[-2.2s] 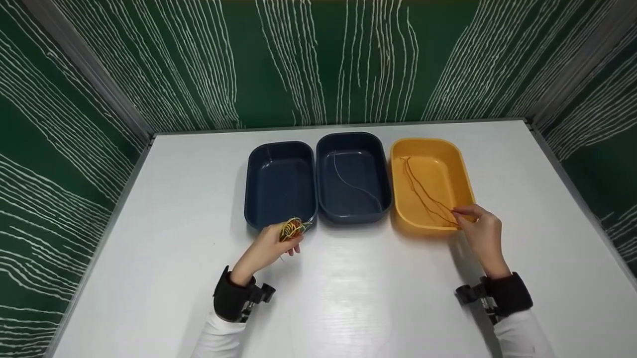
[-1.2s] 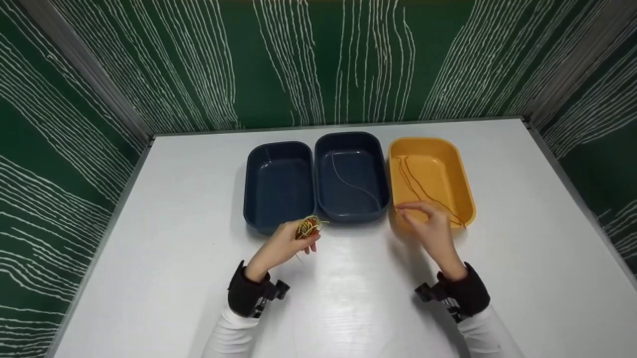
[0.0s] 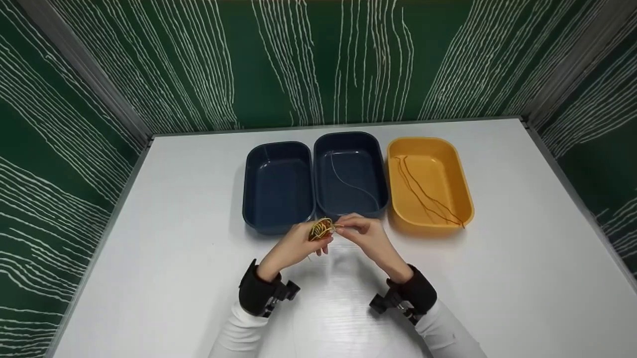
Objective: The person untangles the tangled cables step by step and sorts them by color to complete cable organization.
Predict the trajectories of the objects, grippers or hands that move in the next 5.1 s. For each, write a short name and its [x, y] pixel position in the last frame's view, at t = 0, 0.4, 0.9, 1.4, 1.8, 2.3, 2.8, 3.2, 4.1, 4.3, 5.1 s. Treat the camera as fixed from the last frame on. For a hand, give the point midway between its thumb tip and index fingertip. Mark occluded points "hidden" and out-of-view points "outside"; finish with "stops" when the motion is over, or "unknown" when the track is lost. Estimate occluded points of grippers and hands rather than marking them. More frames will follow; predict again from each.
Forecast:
tangled bundle of colored cables: [321, 229] [321, 228] [314, 230] [304, 228] [282, 225] [282, 227] [280, 228] [281, 227] [283, 228] [284, 228] [290, 229]
gray cable: hidden [333, 228] [337, 226] [349, 218] [371, 205] [376, 199] [376, 191] [374, 179] [357, 171] [357, 175] [353, 179]
left hand: [346, 237] [345, 236] [337, 238] [327, 238] [308, 234] [306, 236] [305, 236] [305, 236] [307, 236] [308, 237] [314, 238]
right hand: [348, 227] [350, 227] [374, 215] [404, 204] [435, 200] [437, 198] [429, 190] [407, 173] [377, 166] [377, 171] [376, 186]

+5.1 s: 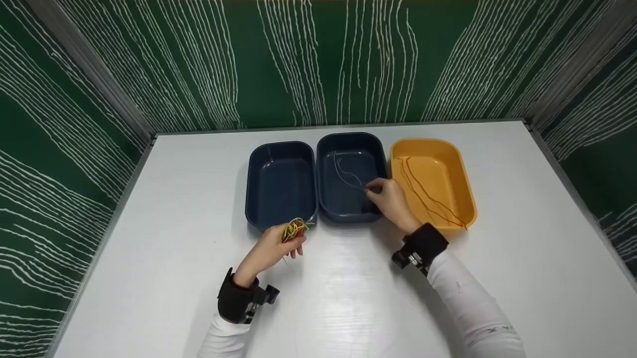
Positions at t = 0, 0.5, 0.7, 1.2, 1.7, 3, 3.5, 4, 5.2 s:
tangled bundle of colored cables: [294, 230] [298, 229] [302, 228] [311, 229] [322, 231] [329, 231] [322, 230] [318, 228] [287, 225]
red cable: hidden hidden hidden hidden hidden [340, 234] [343, 234] [347, 228] [397, 201]
left hand: [317, 239] [323, 239] [326, 238] [336, 240] [347, 240] [354, 240] [346, 241] [342, 238] [312, 233]
right hand: [379, 187] [378, 191] [376, 194] [368, 209] [365, 221] [360, 233] [374, 228] [382, 225] [441, 208]

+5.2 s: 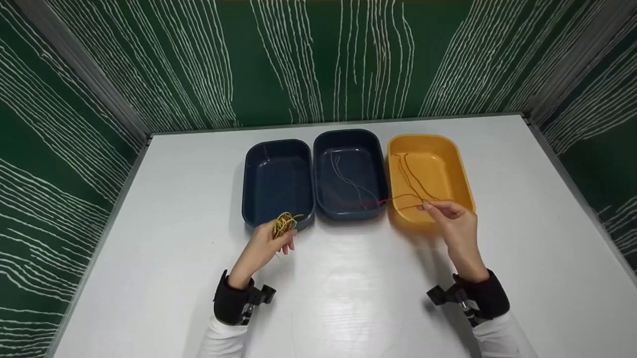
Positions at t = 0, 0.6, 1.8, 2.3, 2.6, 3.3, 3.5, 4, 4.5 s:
tangled bundle of colored cables: [284, 224] [283, 226] [288, 227] [289, 228] [289, 228] [295, 227] [298, 227] [310, 227] [327, 231]
red cable: [395, 198] [415, 183] [434, 178] [428, 182] [425, 188] [426, 194] stops
left hand: [309, 232] [308, 234] [313, 236] [314, 237] [314, 236] [320, 236] [323, 235] [335, 238] [351, 243]
right hand: [439, 205] [466, 200] [477, 195] [469, 198] [470, 198] [468, 198] [461, 198] [423, 202] [373, 217]

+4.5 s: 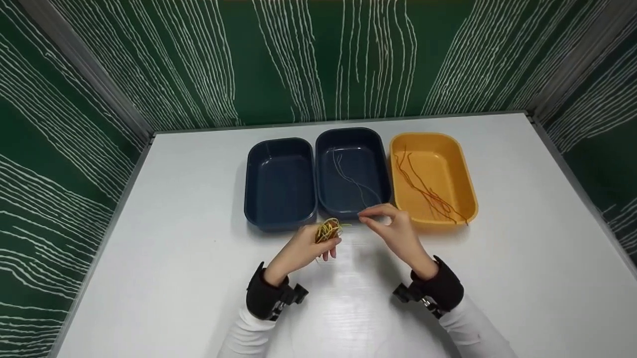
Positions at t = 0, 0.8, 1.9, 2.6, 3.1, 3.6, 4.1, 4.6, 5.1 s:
tangled bundle of colored cables: [328, 230] [334, 230] [337, 232] [337, 232] [320, 226] [322, 231] [320, 220] [321, 223] [324, 226]
gray cable: hidden hidden hidden [349, 231] [348, 225] [354, 223] [355, 220] [360, 218] [363, 220]
left hand: [353, 241] [359, 239] [363, 242] [361, 243] [347, 237] [346, 243] [346, 224] stops
right hand: [375, 216] [362, 227] [362, 232] [364, 234] [378, 224] [391, 216] [392, 217] [398, 213] [402, 211]

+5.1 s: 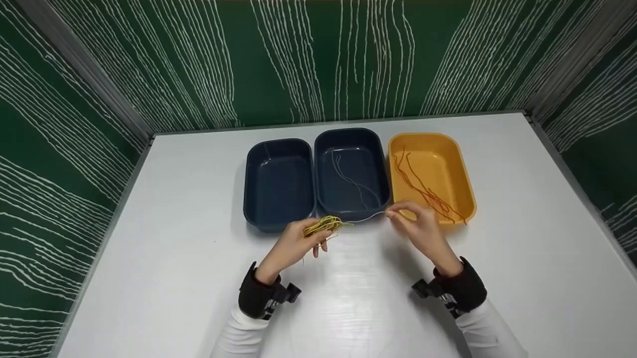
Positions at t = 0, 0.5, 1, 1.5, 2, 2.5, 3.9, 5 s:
tangled bundle of colored cables: [323, 226] [323, 224] [322, 226] [307, 228] [305, 230] [295, 234] [282, 230] [285, 233]
gray cable: [362, 220] [360, 221] [358, 223] [362, 220] [365, 217] [371, 217] [378, 169] [357, 182]
left hand: [345, 229] [348, 224] [346, 224] [330, 223] [327, 227] [319, 230] [300, 225] [304, 228]
right hand: [400, 210] [390, 220] [388, 224] [412, 214] [424, 208] [443, 204] [439, 192] [405, 194]

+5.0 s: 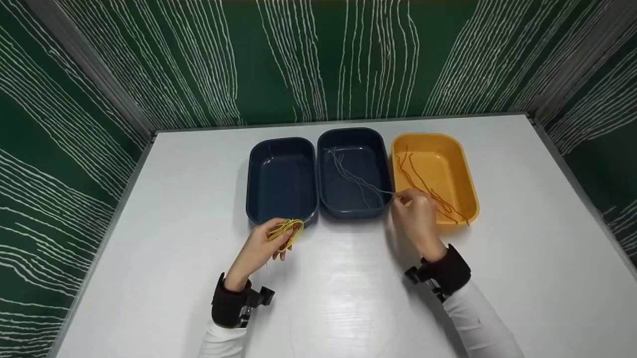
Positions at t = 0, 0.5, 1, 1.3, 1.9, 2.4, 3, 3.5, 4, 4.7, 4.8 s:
tangled bundle of colored cables: [288, 232] [288, 233] [290, 233] [290, 233] [301, 233] [316, 236] [330, 240] [335, 242] [328, 241] [322, 242] [322, 242]
gray cable: [360, 181] [352, 178] [346, 172] stops
red cable: hidden hidden hidden hidden hidden hidden hidden [348, 236] [351, 232] [359, 229] [360, 229]
left hand: [307, 227] [307, 229] [309, 229] [311, 229] [321, 228] [339, 233] [355, 240] [359, 242] [352, 239] [345, 241] [344, 241]
right hand: [408, 194] [395, 193] [386, 197] [383, 198] [383, 197] [376, 212] [363, 229] [366, 235] [376, 226] [399, 219] [401, 219]

